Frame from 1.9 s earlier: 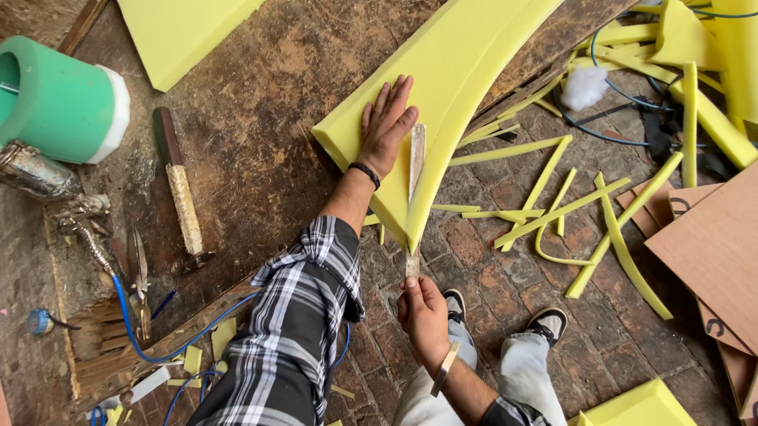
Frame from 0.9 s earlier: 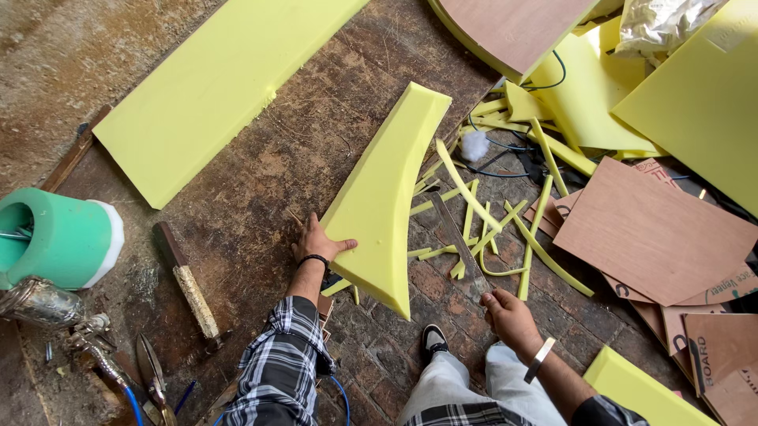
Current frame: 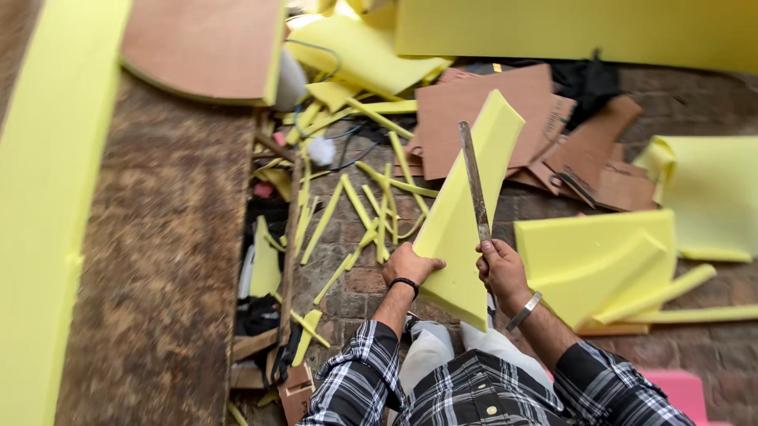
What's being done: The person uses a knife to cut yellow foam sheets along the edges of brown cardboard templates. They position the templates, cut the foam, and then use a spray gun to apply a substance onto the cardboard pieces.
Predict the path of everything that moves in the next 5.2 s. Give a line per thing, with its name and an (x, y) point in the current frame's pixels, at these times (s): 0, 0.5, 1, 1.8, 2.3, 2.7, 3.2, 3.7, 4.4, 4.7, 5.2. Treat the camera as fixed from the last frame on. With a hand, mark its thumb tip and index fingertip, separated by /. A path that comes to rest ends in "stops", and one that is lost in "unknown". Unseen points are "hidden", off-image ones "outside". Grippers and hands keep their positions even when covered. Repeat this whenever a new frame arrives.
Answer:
long steel blade: (475, 183) (602, 201) (540, 147) (372, 87) outside outside (327, 37) (274, 12) (213, 18) (213, 16) (268, 17)
tapered yellow foam-covered panel: (464, 219) (549, 205) (638, 211) hidden hidden hidden hidden hidden hidden hidden hidden
brown curved-edge board with yellow foam backing: (204, 35) (204, 35) (204, 35) (204, 35) outside outside (242, 34) (217, 57) (206, 43) stops
large L-shaped yellow foam sheet: (53, 154) (53, 154) (53, 154) (53, 154) (53, 154) outside (87, 46) (77, 61) (87, 34) stops
left hand: (442, 266)/(416, 254) (488, 244)/(453, 215) (397, 248)/(390, 251) (314, 195)/(317, 197) (274, 108)/(255, 125) (272, 99)/(280, 132) (242, 163)/(254, 190) (259, 127)/(239, 130) (267, 44)/(240, 60) (269, 47)/(241, 63) (273, 40)/(243, 53)
right hand: (485, 241)/(478, 250) (578, 264)/(565, 269) (552, 197)/(543, 206) (409, 128)/(405, 139) (344, 7)/(348, 17) outside/(378, 2) (362, 56)/(367, 63) (318, 14)/(324, 23) (249, 20)/(233, 16) (243, 20)/(229, 16) (298, 21)/(284, 18)

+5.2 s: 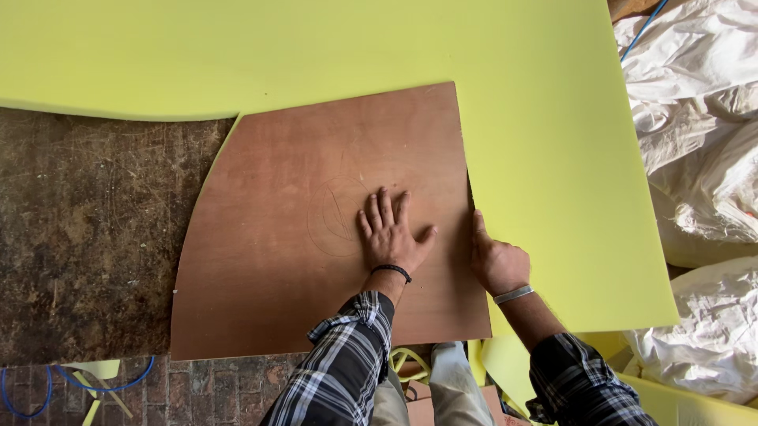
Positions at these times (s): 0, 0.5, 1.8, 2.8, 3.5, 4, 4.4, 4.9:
long steel blade: (471, 195) (514, 332) (315, 157) (462, 156) (576, 106) (379, 224) (297, 273) (155, 355)
brown curved-edge board with yellow foam backing: (335, 225) (335, 225) (335, 225) (335, 225) (335, 225) (380, 249) (254, 301) (222, 349)
left hand: (432, 230)/(402, 191) (447, 224)/(417, 176) (363, 206)/(329, 190) (348, 214)/(322, 196) (349, 206)/(320, 190) (275, 214)/(238, 211) (213, 256)/(215, 261) (124, 335)/(126, 324)
right hand: (476, 245)/(476, 219) (520, 380)/(524, 350) (371, 146)/(341, 142) (528, 146)/(486, 147) (639, 149)/(619, 125) (393, 289)/(400, 270) (291, 353)/(308, 334) (158, 421)/(173, 386)

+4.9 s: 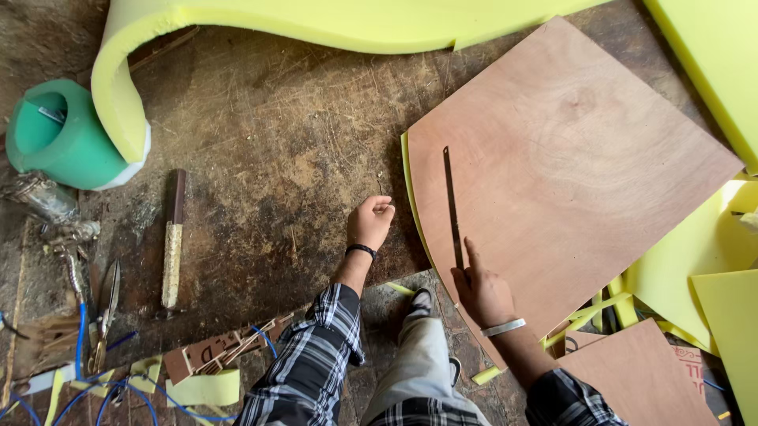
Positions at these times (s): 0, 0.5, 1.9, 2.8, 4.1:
long steel blade: (452, 208) (395, 150) (420, 277) (465, 329) outside
brown curved-edge board with yellow foam backing: (557, 183) (512, 181) (510, 204) (515, 212) (545, 174)
long pointed yellow foam strip: hidden (390, 181) (390, 181) (390, 181) (598, 407)
left hand: (391, 206)/(388, 199) (431, 206)/(428, 198) (427, 226)/(423, 192) (419, 257)/(417, 266) (514, 358)/(507, 352)
right hand: (452, 271)/(466, 240) (397, 219)/(405, 199) (461, 349)/(444, 313) (502, 401)/(490, 360) outside

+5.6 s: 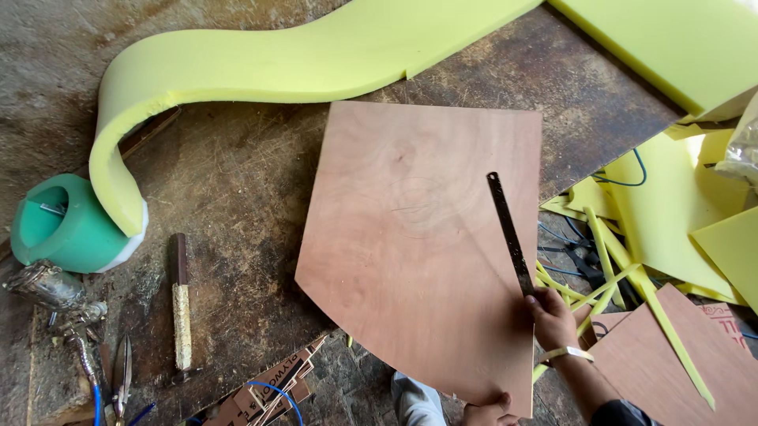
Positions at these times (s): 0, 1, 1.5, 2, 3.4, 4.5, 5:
long steel blade: (510, 234) (421, 144) (418, 142) (437, 175) (552, 347) (594, 233) (458, 233)
brown curved-edge board with yellow foam backing: (429, 243) (359, 208) (359, 208) (359, 208) (359, 208) (352, 218) (360, 228)
thin yellow foam strip: hidden (474, 213) (474, 213) (474, 213) (474, 213) (632, 277) hidden
left hand: (512, 390)/(507, 375) (439, 215)/(411, 186) (437, 216)/(411, 186) (434, 216)/(410, 186) (434, 217)/(411, 189) (428, 230)/(414, 202) (306, 273)/(262, 292)
right hand: (529, 295)/(529, 291) (439, 181)/(438, 163) (437, 178)/(435, 164) (452, 213)/(448, 191) (565, 409)/(569, 378) (596, 310)/(605, 303) (495, 290)/(500, 292)

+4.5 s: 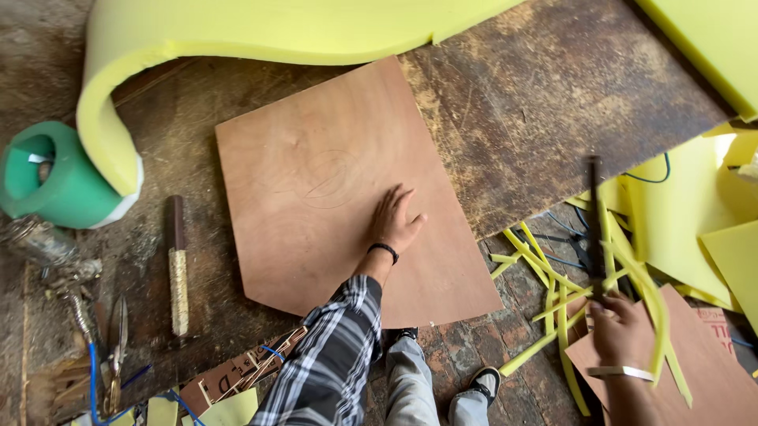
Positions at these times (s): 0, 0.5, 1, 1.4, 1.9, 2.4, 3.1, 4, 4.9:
long steel blade: (596, 227) (455, 222) (588, 288) (525, 237) (644, 228) (609, 249) (675, 219) (681, 151) (605, 173)
brown curved-edge board with yellow foam backing: (343, 201) (352, 213) (468, 222) (510, 72) (518, 111) (502, 102) (564, 79) (598, 62) (593, 63)
left hand: (424, 217)/(411, 187) (293, 258)/(245, 276) (351, 245)/(329, 214) outside (480, 223)/(502, 201) (532, 187)/(529, 182) (607, 175)/(630, 125) (638, 140)/(650, 86) (637, 113)/(655, 86)
right hand: (591, 306)/(601, 300) (489, 282)/(494, 284) (582, 349)/(577, 346) (510, 309)/(507, 308) (587, 284)/(588, 281) (566, 304)/(568, 304) (637, 274)/(619, 266) (648, 183)/(632, 184) (566, 216)/(554, 219)

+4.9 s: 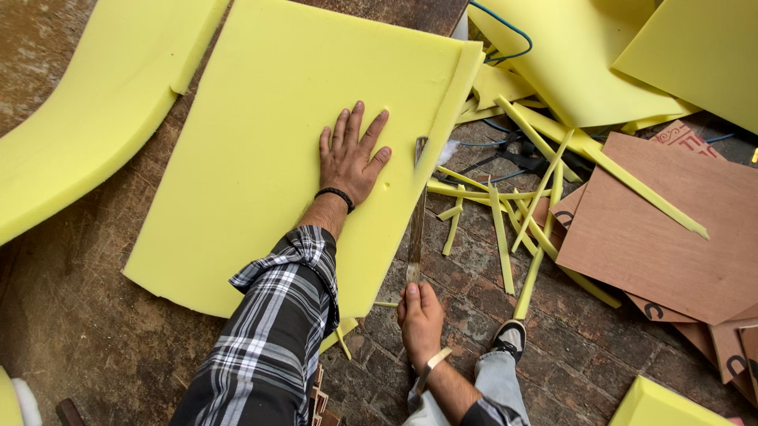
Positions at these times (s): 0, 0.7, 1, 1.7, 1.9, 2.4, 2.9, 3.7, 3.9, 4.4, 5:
long steel blade: (417, 211) (379, 327) (382, 276) (402, 245) (407, 272) (498, 183) (475, 131) (455, 105) (441, 164) (426, 157) (412, 212)
brown curved-edge board with yellow foam backing: (306, 160) (300, 181) (292, 197) (284, 178) (278, 163) (306, 152) (302, 123) (303, 117) (305, 128) (301, 119) (317, 125)
thick yellow foam strip: (450, 101) (450, 101) (450, 101) (450, 101) (450, 101) (460, 76) hidden hidden hidden hidden hidden
left hand: (388, 152)/(384, 116) (381, 151)/(381, 120) (320, 296)/(323, 245) (350, 246)/(349, 212) (355, 227)/(349, 194) (418, 185)/(395, 147) (402, 194)/(380, 140) (405, 159)/(381, 119) (405, 156)/(382, 117) (393, 121)/(384, 95) (339, 239)/(330, 187)
right hand: (413, 279)/(404, 292) (366, 390)/(356, 405) (368, 370)/(358, 386) (407, 329)/(399, 344) (425, 338)/(417, 353) (498, 259)/(484, 268) (471, 214)/(460, 224) (450, 194)/(437, 209) (438, 234)/(429, 247) (425, 245)/(416, 258) (398, 297)/(389, 307)

